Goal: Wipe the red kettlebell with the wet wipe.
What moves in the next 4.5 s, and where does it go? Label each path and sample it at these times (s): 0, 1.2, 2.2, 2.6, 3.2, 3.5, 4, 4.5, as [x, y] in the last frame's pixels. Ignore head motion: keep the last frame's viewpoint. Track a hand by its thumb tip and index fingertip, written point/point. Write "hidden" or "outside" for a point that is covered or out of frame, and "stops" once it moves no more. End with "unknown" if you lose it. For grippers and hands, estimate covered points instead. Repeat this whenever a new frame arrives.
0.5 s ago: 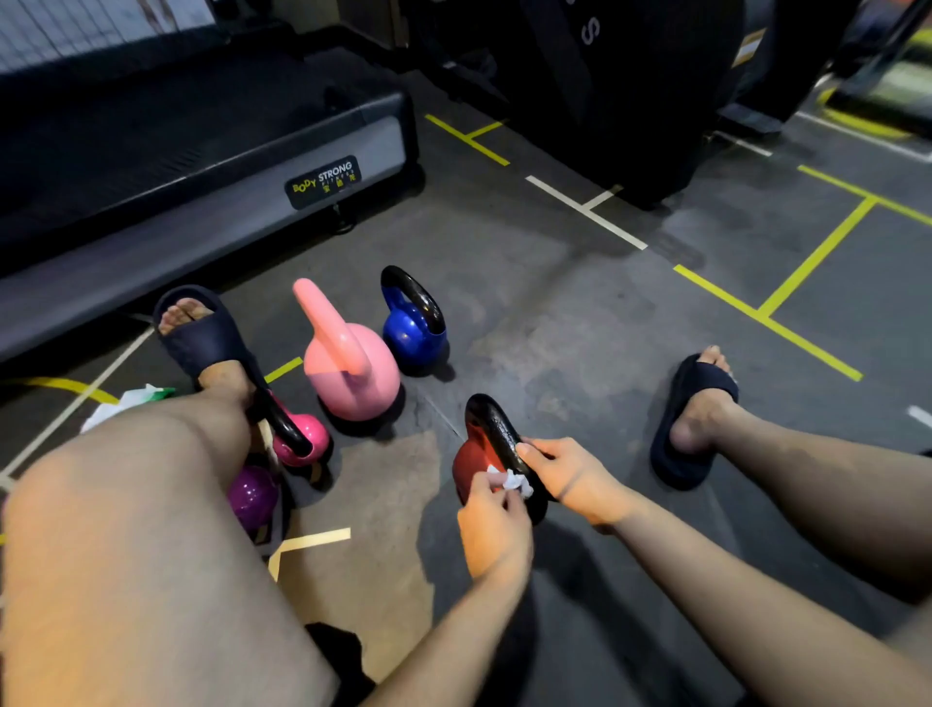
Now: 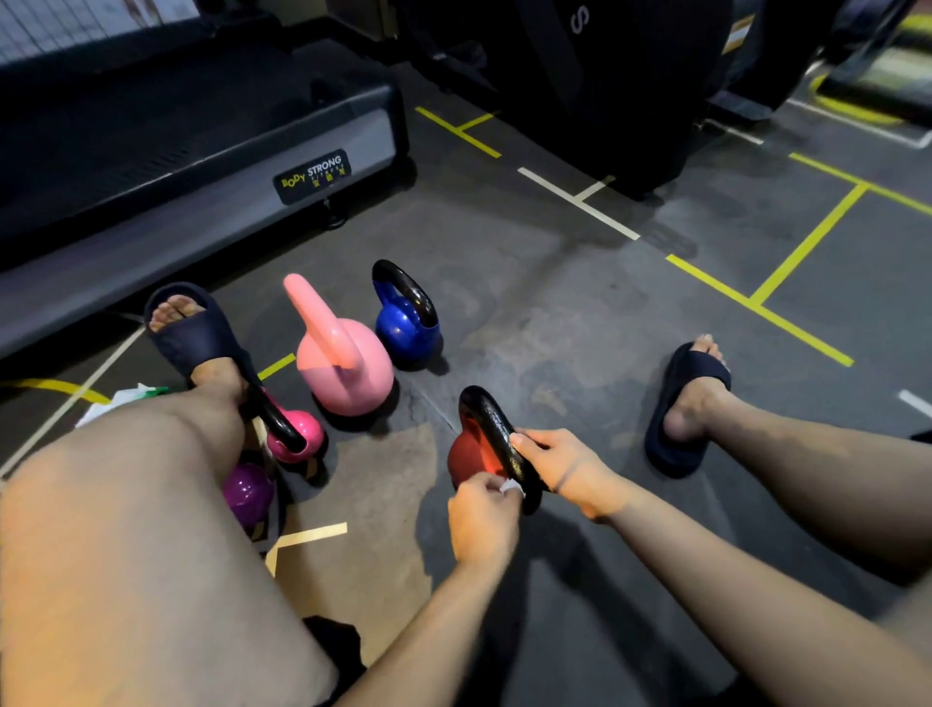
red kettlebell with black handle: [488, 452] [488, 450] [492, 476] [486, 463] [494, 448] [498, 438] [491, 275] [461, 254]
crumpled white wet wipe: [510, 487] [506, 497] [478, 438] [465, 380] [456, 380] [478, 362] [466, 231] [422, 210]
left hand: [510, 486]/[511, 492] [503, 501]/[513, 499] [471, 437]/[482, 442] [470, 396]/[478, 392] [466, 396]/[464, 386] [486, 371]/[484, 354] [469, 253]/[477, 234] [419, 212]/[427, 207]
right hand: [511, 436]/[502, 431] [512, 433]/[500, 439] [558, 484]/[559, 423] [514, 454]/[537, 432] [457, 436]/[465, 431] [468, 420]/[482, 421] [471, 269]/[478, 275] [444, 241]/[456, 241]

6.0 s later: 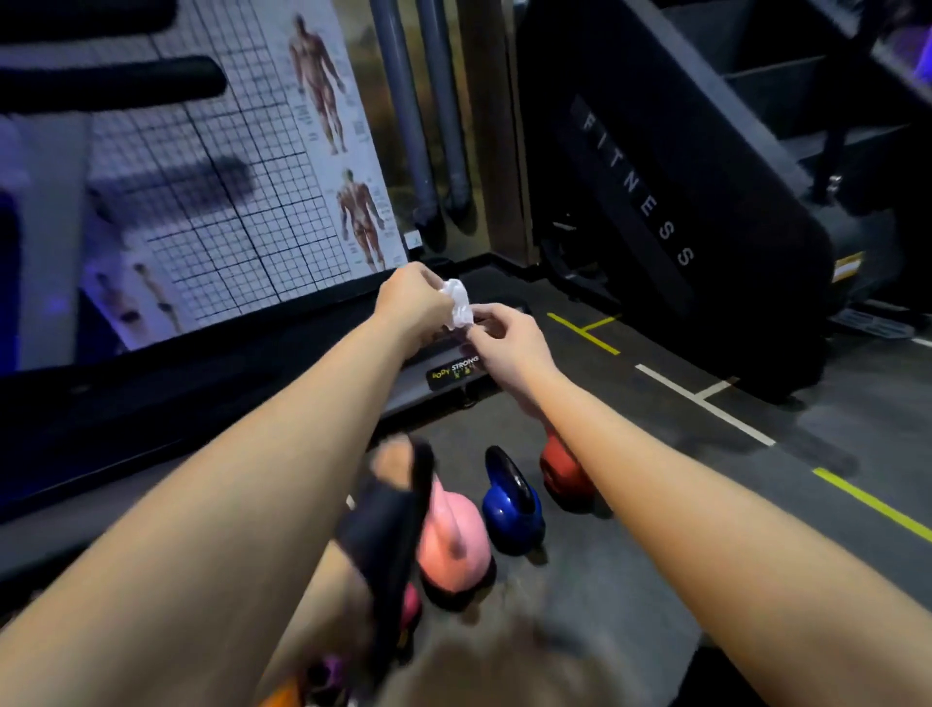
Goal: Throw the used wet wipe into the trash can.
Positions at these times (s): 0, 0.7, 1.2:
crumpled white wet wipe: [457, 305] [163, 490] outside
left hand: [446, 307]/[443, 298] [163, 500]/[147, 497] outside
right hand: [468, 331]/[458, 321] [177, 500]/[177, 481] outside

